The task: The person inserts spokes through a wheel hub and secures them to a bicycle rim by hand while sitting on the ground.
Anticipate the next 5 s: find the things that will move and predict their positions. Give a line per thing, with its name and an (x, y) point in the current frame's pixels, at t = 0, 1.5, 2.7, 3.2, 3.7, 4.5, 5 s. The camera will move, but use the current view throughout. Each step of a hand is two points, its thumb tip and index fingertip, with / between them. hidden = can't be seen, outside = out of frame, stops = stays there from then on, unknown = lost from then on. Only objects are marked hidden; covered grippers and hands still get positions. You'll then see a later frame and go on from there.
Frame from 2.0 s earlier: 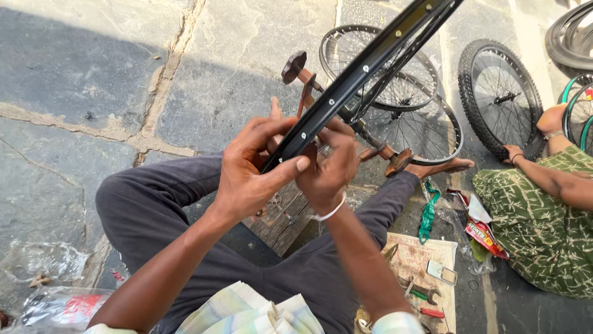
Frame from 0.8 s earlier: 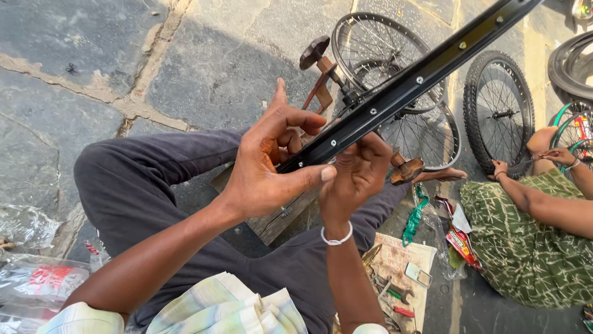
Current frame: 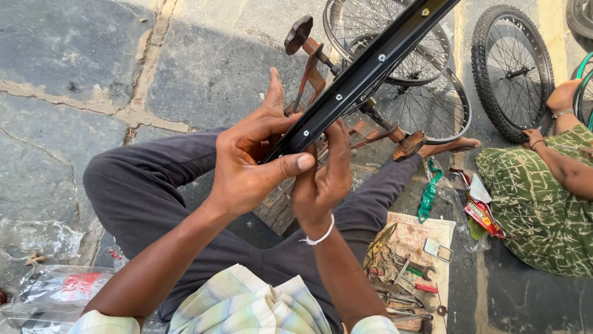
black spoked bicycle wheel: (366, 76) (375, 82) (340, 95) (348, 88) (345, 79) (366, 78) (367, 74)
small round metal spoke wrench: hidden hidden (352, 114) (343, 118) (335, 122) (338, 128) (341, 133)
left hand: (308, 159)/(305, 111) (318, 172)/(294, 145) (308, 166)/(287, 116) (318, 143)/(309, 101) (315, 147)/(306, 94) (320, 154)/(321, 104) (321, 153)/(312, 109)
right hand: (307, 142)/(324, 118) (335, 154)/(307, 120) (344, 135)/(356, 119) (332, 138)/(320, 91) (303, 112)/(323, 89) (313, 150)/(330, 131) (313, 117)/(335, 102)

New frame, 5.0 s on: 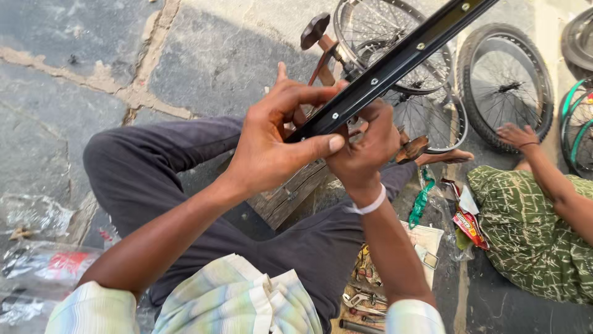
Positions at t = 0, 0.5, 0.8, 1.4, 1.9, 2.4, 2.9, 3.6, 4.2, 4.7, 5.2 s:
black spoked bicycle wheel: (389, 70) (373, 79) (377, 73) (374, 72) (374, 77) (371, 81) (376, 85) (322, 110) (328, 111) (326, 121) (279, 126)
small round metal spoke wrench: (355, 126) (345, 120) (348, 111) hidden hidden hidden (354, 135) hidden hidden hidden hidden
left hand: (337, 144)/(331, 99) (326, 160)/(323, 95) (339, 133)/(330, 84) (328, 144)/(323, 96) (333, 142)/(326, 112) (333, 149)/(334, 105) (337, 146)/(327, 109) (277, 176)/(271, 170) (292, 168)/(283, 164) (316, 118)/(301, 124) (241, 130)/(239, 130)
right hand: (330, 108)/(352, 95) (332, 133)/(351, 122) (340, 113)/(355, 93) (315, 110)/(345, 99) (333, 127)/(345, 98) (328, 134)/(344, 116) (330, 111)/(351, 102) (435, 98)/(438, 105) (436, 99)/(438, 104) (420, 100)/(426, 114) (437, 121)/(449, 118)

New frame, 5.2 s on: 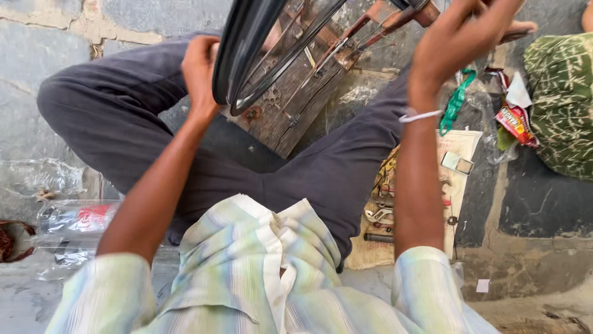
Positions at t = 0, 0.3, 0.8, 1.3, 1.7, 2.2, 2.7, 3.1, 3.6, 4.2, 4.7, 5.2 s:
black spoked bicycle wheel: (271, 42) (283, 48) (281, 51) (275, 49) (271, 55) (272, 55) (272, 52) (275, 51) (282, 42) (294, 39) (270, 44) (301, 17)
small round metal spoke wrench: hidden (376, 100) hidden hidden hidden hidden hidden hidden hidden hidden hidden (300, 77)
left hand: (223, 53)/(222, 53) (251, 67)/(247, 64) (253, 64)/(247, 70) (248, 55)/(242, 60) (253, 97)/(247, 88) (273, 98)/(264, 87) (274, 96)/(263, 82) (269, 103)/(258, 89) (256, 91)/(242, 85) (285, 71)/(266, 47) (272, 96)/(262, 80) (256, 109)/(234, 71)
right hand: (490, 5)/outside (368, 103)/(368, 102) (315, 101)/(313, 115) (287, 78)/(307, 101) (287, 80)/(306, 103) (287, 80)/(305, 102) (288, 79)/(304, 102) (288, 80)/(305, 102) (291, 79)/(307, 103) (291, 79)/(306, 102) (289, 75)/(304, 100) (297, 91)/(307, 83)

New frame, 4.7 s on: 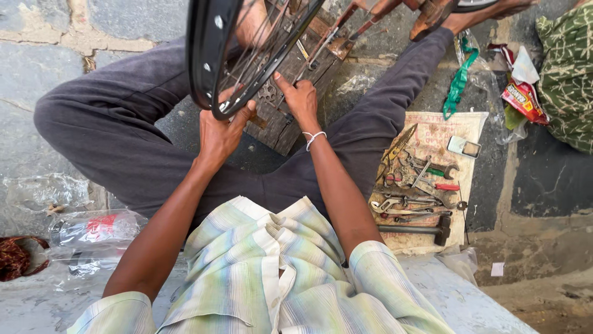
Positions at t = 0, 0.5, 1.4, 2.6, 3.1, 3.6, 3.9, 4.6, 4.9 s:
black spoked bicycle wheel: (246, 48) (260, 24) outside outside outside outside outside outside outside
left hand: (254, 102)/(243, 86) (229, 124)/(198, 89) (239, 80)/outside (226, 98)/(190, 11) (220, 94)/outside (217, 107)/(185, 16) (230, 96)/outside (229, 89)/(190, 5) (235, 84)/outside
right hand: (276, 74)/(294, 99) (275, 96)/(285, 87) (196, 40)/outside (258, 54)/outside (246, 14)/outside (260, 51)/outside (187, 24)/outside (241, 47)/outside (186, 7)/outside

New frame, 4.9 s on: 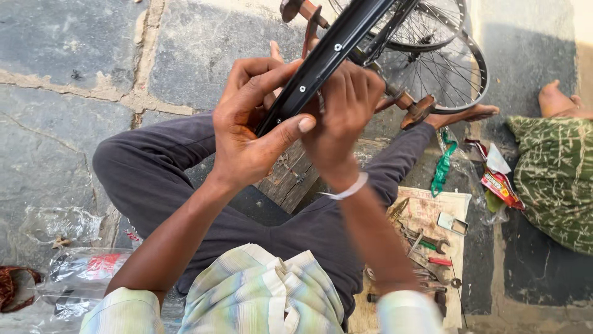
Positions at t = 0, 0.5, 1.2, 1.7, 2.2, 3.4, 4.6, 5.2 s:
black spoked bicycle wheel: (338, 51) (334, 55) (328, 60) (335, 55) (334, 51) (342, 61) (344, 77) (300, 110)
small round metal spoke wrench: hidden hidden hidden (321, 102) hidden hidden (372, 82) (219, 158)
left hand: (309, 122)/(291, 71) (304, 126)/(286, 69) (296, 94)/(282, 34) (298, 129)/(279, 76) (300, 121)/(283, 71) (308, 126)/(297, 74) (340, 99)/(327, 53) (218, 155)/(230, 162)
right hand: (290, 81)/(309, 58) (305, 105)/(305, 59) (338, 67)/(339, 50) (304, 105)/(310, 65) (288, 92)/(315, 72) (301, 103)/(313, 72) (363, 102)/(372, 95) (305, 153)/(316, 167)

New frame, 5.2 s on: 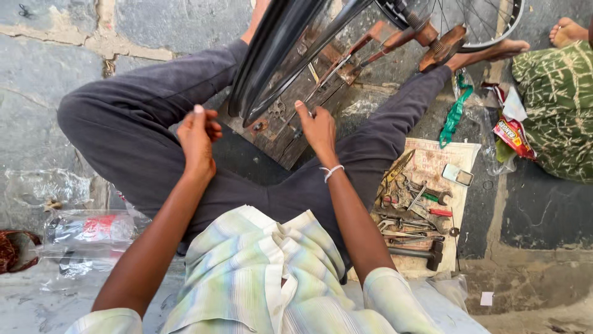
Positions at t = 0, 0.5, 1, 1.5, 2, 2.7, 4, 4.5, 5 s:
black spoked bicycle wheel: (292, 48) (282, 53) (281, 55) (277, 52) (289, 40) (266, 61) outside (309, 3) (265, 80)
small round metal spoke wrench: (198, 109) (218, 118) (242, 129) (240, 121) hidden hidden hidden hidden (240, 125)
left hand: (197, 105)/(212, 113) (235, 116)/(238, 118) (263, 119)/(257, 113) (248, 113)/(236, 112) (303, 33)/(284, 25) (261, 117)/(252, 103) (284, 92)/(259, 22) (229, 52)/(242, 34) (240, 105)/(252, 104)
right hand: (299, 102)/(312, 119) (287, 90)/(304, 112) (287, 93)/(303, 115) (283, 90)/(301, 112) (280, 86)/(300, 113) (283, 92)/(299, 114) (284, 77)/(274, 8) (264, 105)/(289, 63) (235, 144)/(241, 124)

